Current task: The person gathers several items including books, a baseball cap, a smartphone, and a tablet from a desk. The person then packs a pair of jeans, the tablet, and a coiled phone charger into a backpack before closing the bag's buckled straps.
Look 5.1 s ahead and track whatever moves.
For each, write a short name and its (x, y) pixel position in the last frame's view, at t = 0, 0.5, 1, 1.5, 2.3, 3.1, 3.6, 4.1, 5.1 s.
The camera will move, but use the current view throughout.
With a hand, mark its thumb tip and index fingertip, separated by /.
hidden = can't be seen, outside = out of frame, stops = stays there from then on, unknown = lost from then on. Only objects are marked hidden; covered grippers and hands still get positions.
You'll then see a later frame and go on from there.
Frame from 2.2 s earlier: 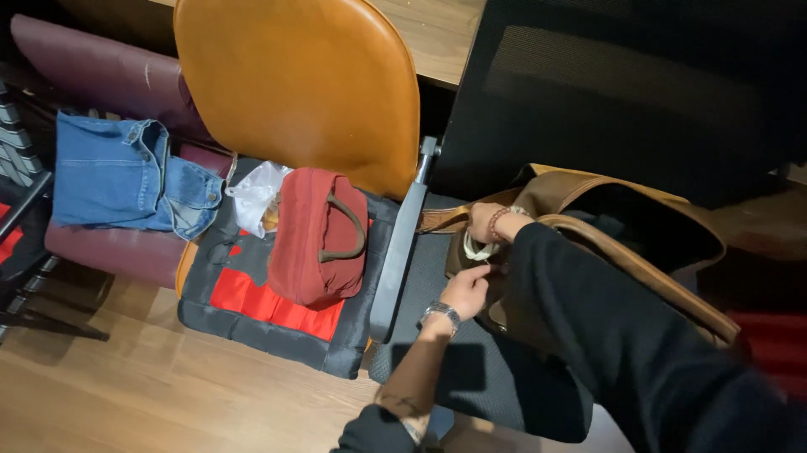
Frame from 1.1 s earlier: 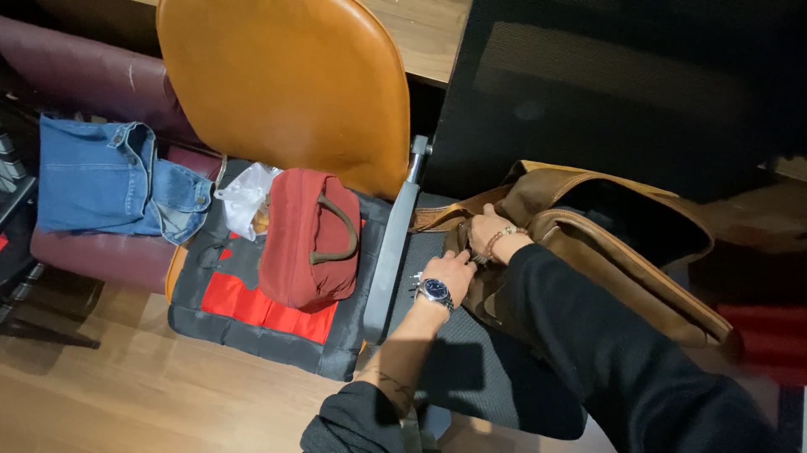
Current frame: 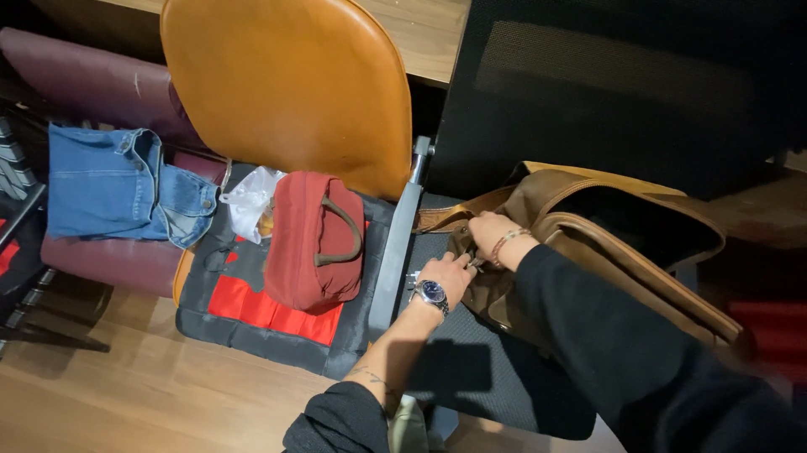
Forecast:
white charger plug: hidden hidden (460, 223) (464, 240) (470, 259) hidden hidden hidden hidden
left hand: (454, 284)/(468, 272) (467, 283)/(478, 269) (436, 209)/(435, 194) (481, 268)/(465, 240) (459, 248)/(456, 250) (461, 253)/(459, 255) (461, 255)/(459, 257) (461, 256)/(450, 244) (456, 261)/(454, 258)
right hand: (481, 253)/(480, 238) (470, 228)/(474, 235) (461, 240)/(462, 225) (483, 232)/(476, 228) (472, 252)/(483, 244) (457, 250)/(473, 249) (471, 268)/(475, 254) (456, 255)/(472, 257) (458, 254)/(465, 253)

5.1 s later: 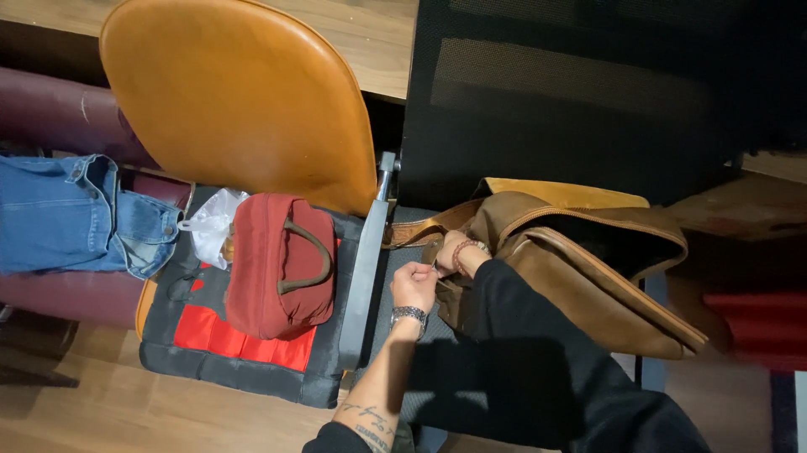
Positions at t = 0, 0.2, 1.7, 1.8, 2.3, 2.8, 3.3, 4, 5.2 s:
left hand: (435, 274)/(432, 270) (435, 272)/(432, 270) (435, 278)/(425, 280) (433, 281)/(427, 283) (438, 284)/(430, 283) (436, 280)/(429, 278) (442, 278)/(432, 278) (455, 275)/(452, 268) (439, 276)/(439, 275)
right hand: (438, 264)/(446, 262) (438, 262)/(447, 261) (437, 231)/(436, 227) (439, 231)/(439, 227) (442, 230)/(440, 229) (442, 226)/(440, 235) (422, 236)/(431, 232) (432, 253)/(440, 242) (449, 254)/(448, 250)

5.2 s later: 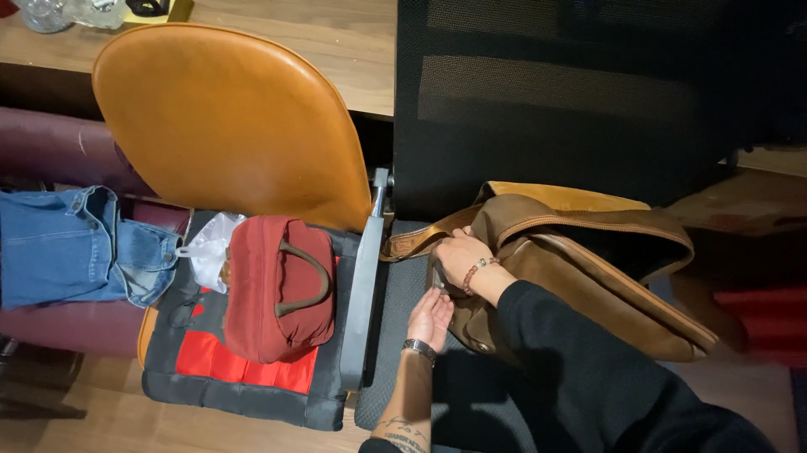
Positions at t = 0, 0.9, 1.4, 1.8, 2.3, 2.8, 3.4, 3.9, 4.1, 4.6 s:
brown leather backpack: (565, 274) (564, 272) (568, 266) (567, 266) (566, 277) (563, 297) (581, 306) (587, 311) (583, 309) (570, 311)
left hand: (439, 289)/(439, 287) (448, 283)/(451, 292) (445, 290)/(446, 294) (446, 290)/(449, 295) (435, 280)/(436, 262) (479, 286)/(476, 293) (478, 259)/(481, 274) (504, 289)/(501, 248) (496, 295)/(501, 249) (618, 287)/(610, 284)
right hand: (449, 265)/(447, 261) (451, 283)/(448, 283) (447, 281)/(454, 278) (446, 280)/(450, 282) (444, 282)/(452, 280) (516, 262)/(538, 233) (484, 270)/(485, 262) (589, 243)/(580, 267) (745, 278)/(722, 304) (716, 305)/(692, 332)

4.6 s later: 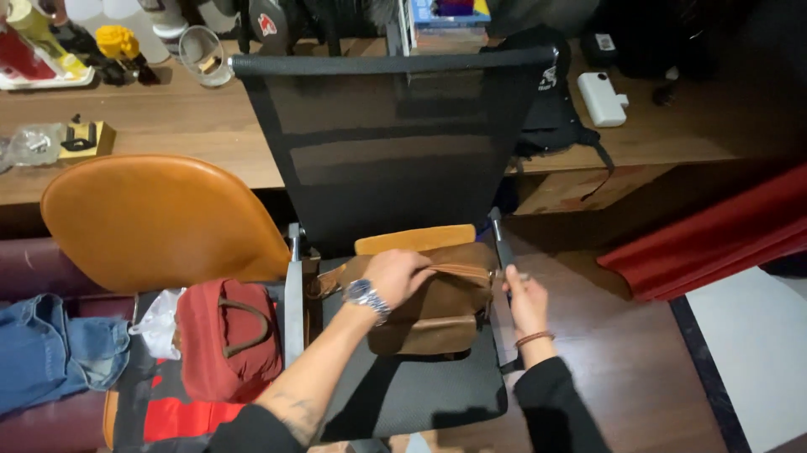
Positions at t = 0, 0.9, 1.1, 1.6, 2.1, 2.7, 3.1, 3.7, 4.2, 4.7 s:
brown leather backpack: (422, 294) (387, 296) (383, 304) (396, 285) stops
left hand: (433, 271)/(433, 270) (356, 316)/(355, 281) (320, 335)/(308, 290) (329, 263)/(320, 259) (332, 274)/(318, 268) (345, 345)/(339, 328) (341, 348)/(334, 326) (355, 338)/(347, 332) (366, 347)/(354, 352) (366, 349)/(356, 354)
right hand: (509, 268)/(504, 288) (444, 199)/(438, 208) (439, 223)/(430, 206) (486, 272)/(470, 258) (408, 375)/(422, 363) (410, 368)/(427, 350) (410, 366)/(425, 351) (403, 366)/(407, 368) (382, 371)/(397, 355) (375, 363)/(393, 355)

